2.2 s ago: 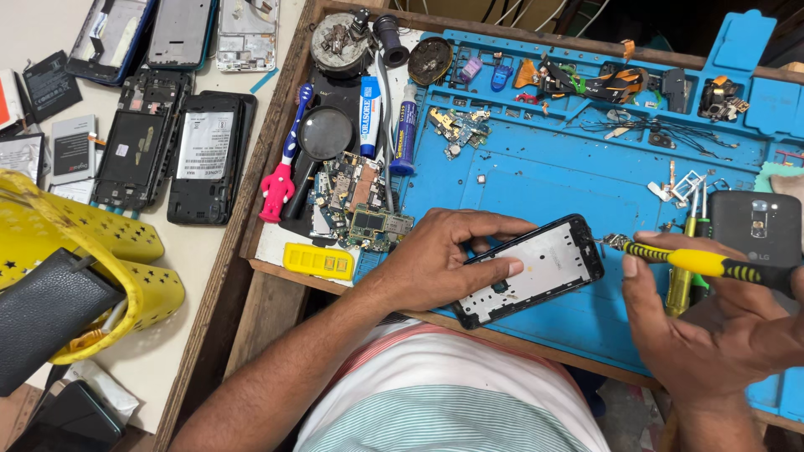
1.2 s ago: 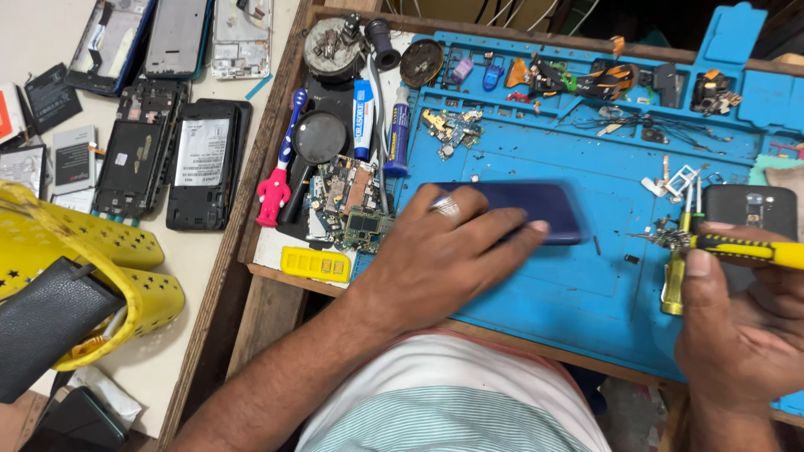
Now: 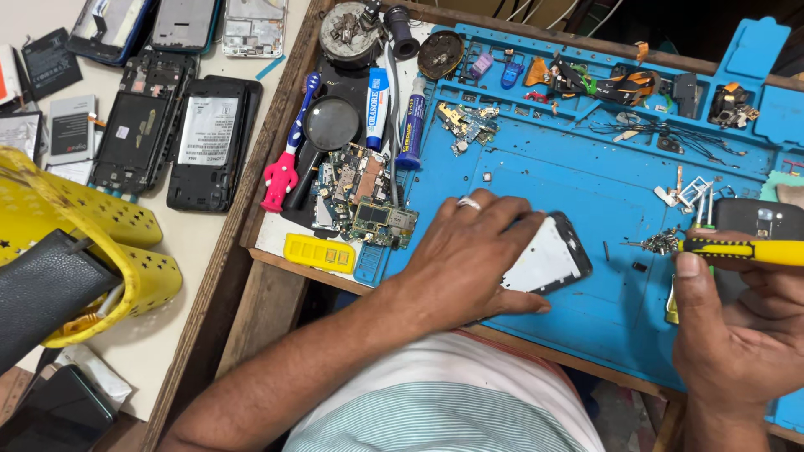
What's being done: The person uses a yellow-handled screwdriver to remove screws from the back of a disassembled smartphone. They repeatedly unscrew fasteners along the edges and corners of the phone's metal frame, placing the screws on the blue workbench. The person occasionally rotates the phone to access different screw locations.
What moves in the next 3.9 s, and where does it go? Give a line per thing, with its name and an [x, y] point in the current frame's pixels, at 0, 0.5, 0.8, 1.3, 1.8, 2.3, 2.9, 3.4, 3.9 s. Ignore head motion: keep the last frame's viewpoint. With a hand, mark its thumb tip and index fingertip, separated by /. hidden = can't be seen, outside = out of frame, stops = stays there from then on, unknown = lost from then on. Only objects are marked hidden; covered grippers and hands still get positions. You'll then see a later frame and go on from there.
yellow and black screwdriver: [754, 251] [716, 236] [696, 232] [685, 231] [678, 242] [672, 248] [670, 250] [674, 247] [718, 247]
left hand: [540, 310]/[542, 217] [537, 314]/[571, 227] stops
right hand: [692, 266]/[713, 257] [659, 267]/[732, 229] [650, 266]/[782, 213] [641, 259]/[756, 208] [639, 268]/[736, 224] [623, 266]/[723, 229] [622, 267]/[726, 231] [629, 266]/[740, 232] [656, 261]/[728, 237]

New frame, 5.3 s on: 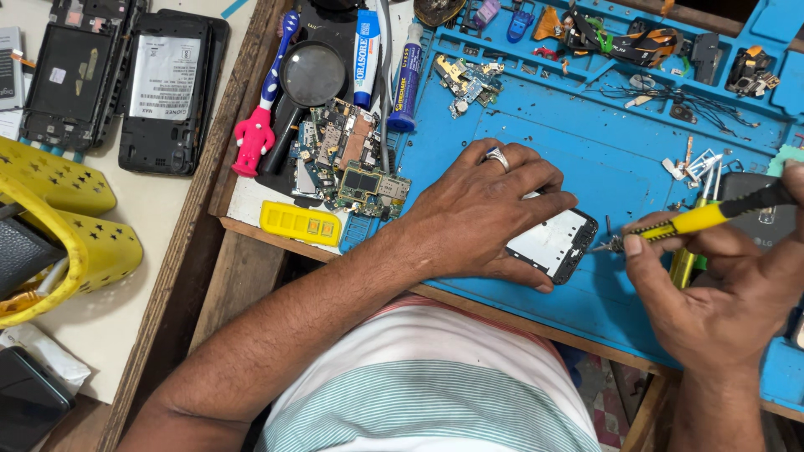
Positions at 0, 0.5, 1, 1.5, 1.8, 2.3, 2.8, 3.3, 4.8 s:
disassembled smartphone with silver metal plate: [530, 235] [530, 234] [530, 234] [528, 234] [530, 227] [520, 202] [517, 194] [512, 191] [495, 185]
yellow and black screwdriver: [699, 220] [690, 223] [684, 227] [682, 227] [680, 236] [681, 255] [658, 263] [632, 265] [705, 291]
left hand: [540, 302]/[568, 203] [540, 303]/[569, 205] [542, 300]/[568, 204] [541, 301]/[567, 203] [550, 289]/[566, 193] [557, 263]/[546, 171] [563, 250]/[541, 158] [557, 246]/[533, 155] [581, 263]/[595, 245]
right hand: [640, 243]/[778, 190] [636, 240]/[770, 197] [635, 243]/[761, 201] [633, 246]/[756, 204] [635, 244]/[750, 218] [650, 250]/[697, 254] [630, 255]/[661, 258] [605, 257]/[613, 241] [668, 278]/[662, 275]

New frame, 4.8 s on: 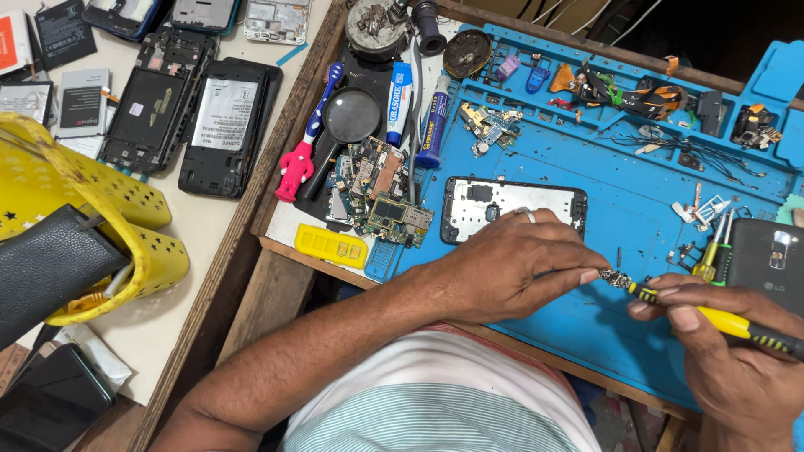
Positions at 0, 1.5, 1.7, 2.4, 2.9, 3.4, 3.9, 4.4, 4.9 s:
disassembled smartphone with silver metal plate: [513, 211] [520, 263] [522, 256] stops
yellow and black screwdriver: [716, 320] [715, 277] [699, 278] [689, 275] [683, 269] [672, 269] [667, 269] stops
left hand: [592, 285]/[606, 270] [522, 355]/[561, 263] [549, 334]/[567, 249] [545, 337]/[565, 252] stops
right hand: [680, 306]/[674, 303] [697, 281]/[702, 269] [685, 284]/[690, 279] [675, 282]/[699, 270] [675, 282]/[739, 253] [647, 281]/[736, 254] [629, 271]/[733, 247] [617, 275]/[722, 246] [616, 275]/[721, 253]

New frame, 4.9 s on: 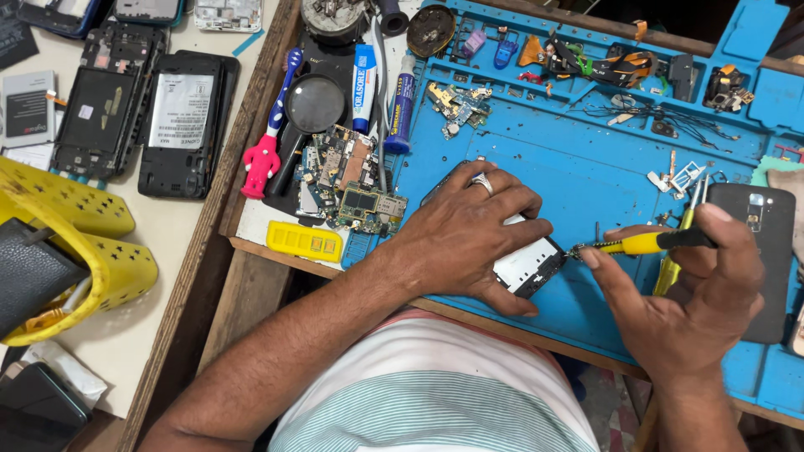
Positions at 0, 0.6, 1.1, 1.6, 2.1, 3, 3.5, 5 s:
yellow and black screwdriver: [642, 244] [638, 241] [635, 243] [642, 240] [636, 240] [637, 244] [629, 253] [710, 245]
right hand: [596, 250]/[701, 221] [593, 245]/[693, 209] [592, 251]/[687, 214] [593, 253]/[699, 213] [592, 250]/[691, 202] [599, 256]/[690, 215] [594, 260]/[676, 228] [657, 250]/[657, 245]

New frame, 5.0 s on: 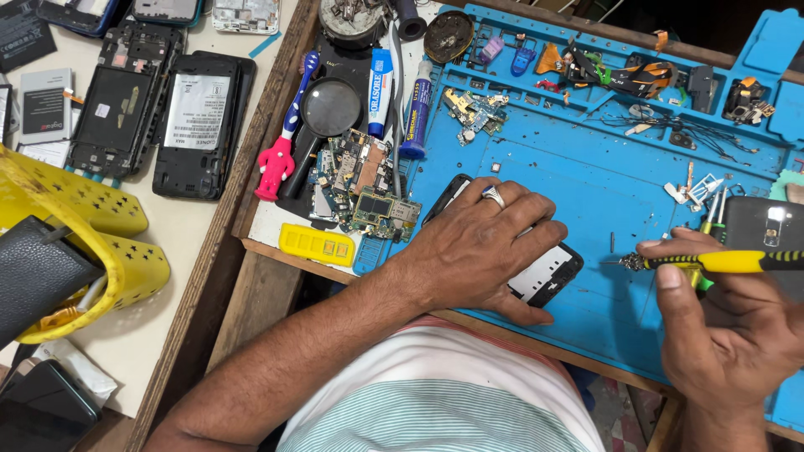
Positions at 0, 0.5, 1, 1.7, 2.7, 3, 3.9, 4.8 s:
disassembled smartphone with silver metal plate: [509, 245] [508, 245] [507, 246] [507, 247] [558, 197] stops
yellow and black screwdriver: [729, 261] [697, 256] [684, 253] [663, 234] [643, 263] [649, 258] [670, 252] [660, 257]
left hand: [545, 332]/[554, 234] [544, 332]/[554, 234] [544, 330]/[551, 234] [544, 329]/[545, 236] [538, 282]/[547, 263] [536, 279]/[524, 259] [538, 283]/[515, 256] [541, 287]/[516, 255]
right hand: [674, 265]/[673, 259] [641, 269]/[784, 243] [635, 265]/[755, 233] [620, 246]/[725, 209] [605, 269]/[693, 244] [616, 271]/[706, 237] [615, 261]/[732, 222] [614, 271]/[719, 225]

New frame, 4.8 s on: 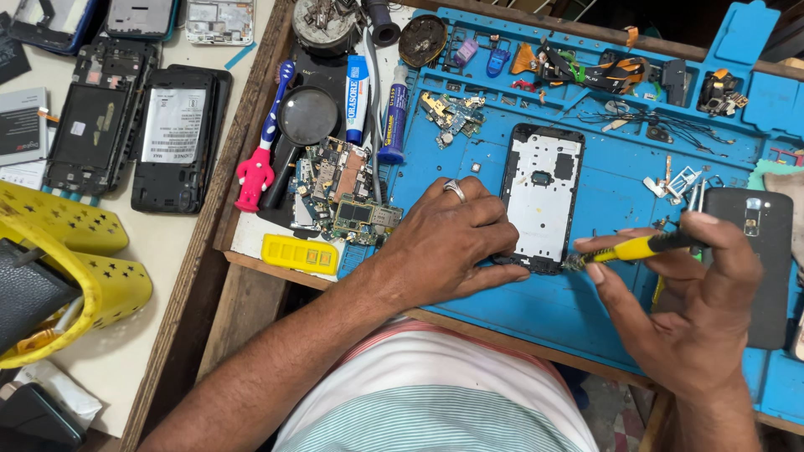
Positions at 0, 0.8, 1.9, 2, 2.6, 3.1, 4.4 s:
disassembled smartphone with silver metal plate: [538, 198] [539, 197] [539, 195] [537, 196] [529, 194] [547, 228] [571, 237]
yellow and black screwdriver: [634, 249] [635, 256] [647, 248] [643, 250] [648, 249] [700, 269] [632, 260]
left hand: [523, 283]/[497, 252] [526, 281]/[497, 252] [521, 282]/[499, 253] [521, 282]/[499, 253] [515, 282]/[501, 251] [477, 287]/[494, 266] [522, 291]/[551, 194]
right hand: [592, 264]/[687, 215] [585, 270]/[681, 220] [607, 259]/[713, 215] [606, 261]/[708, 225] [608, 259]/[710, 222] [643, 273]/[649, 268] [602, 270]/[684, 242]

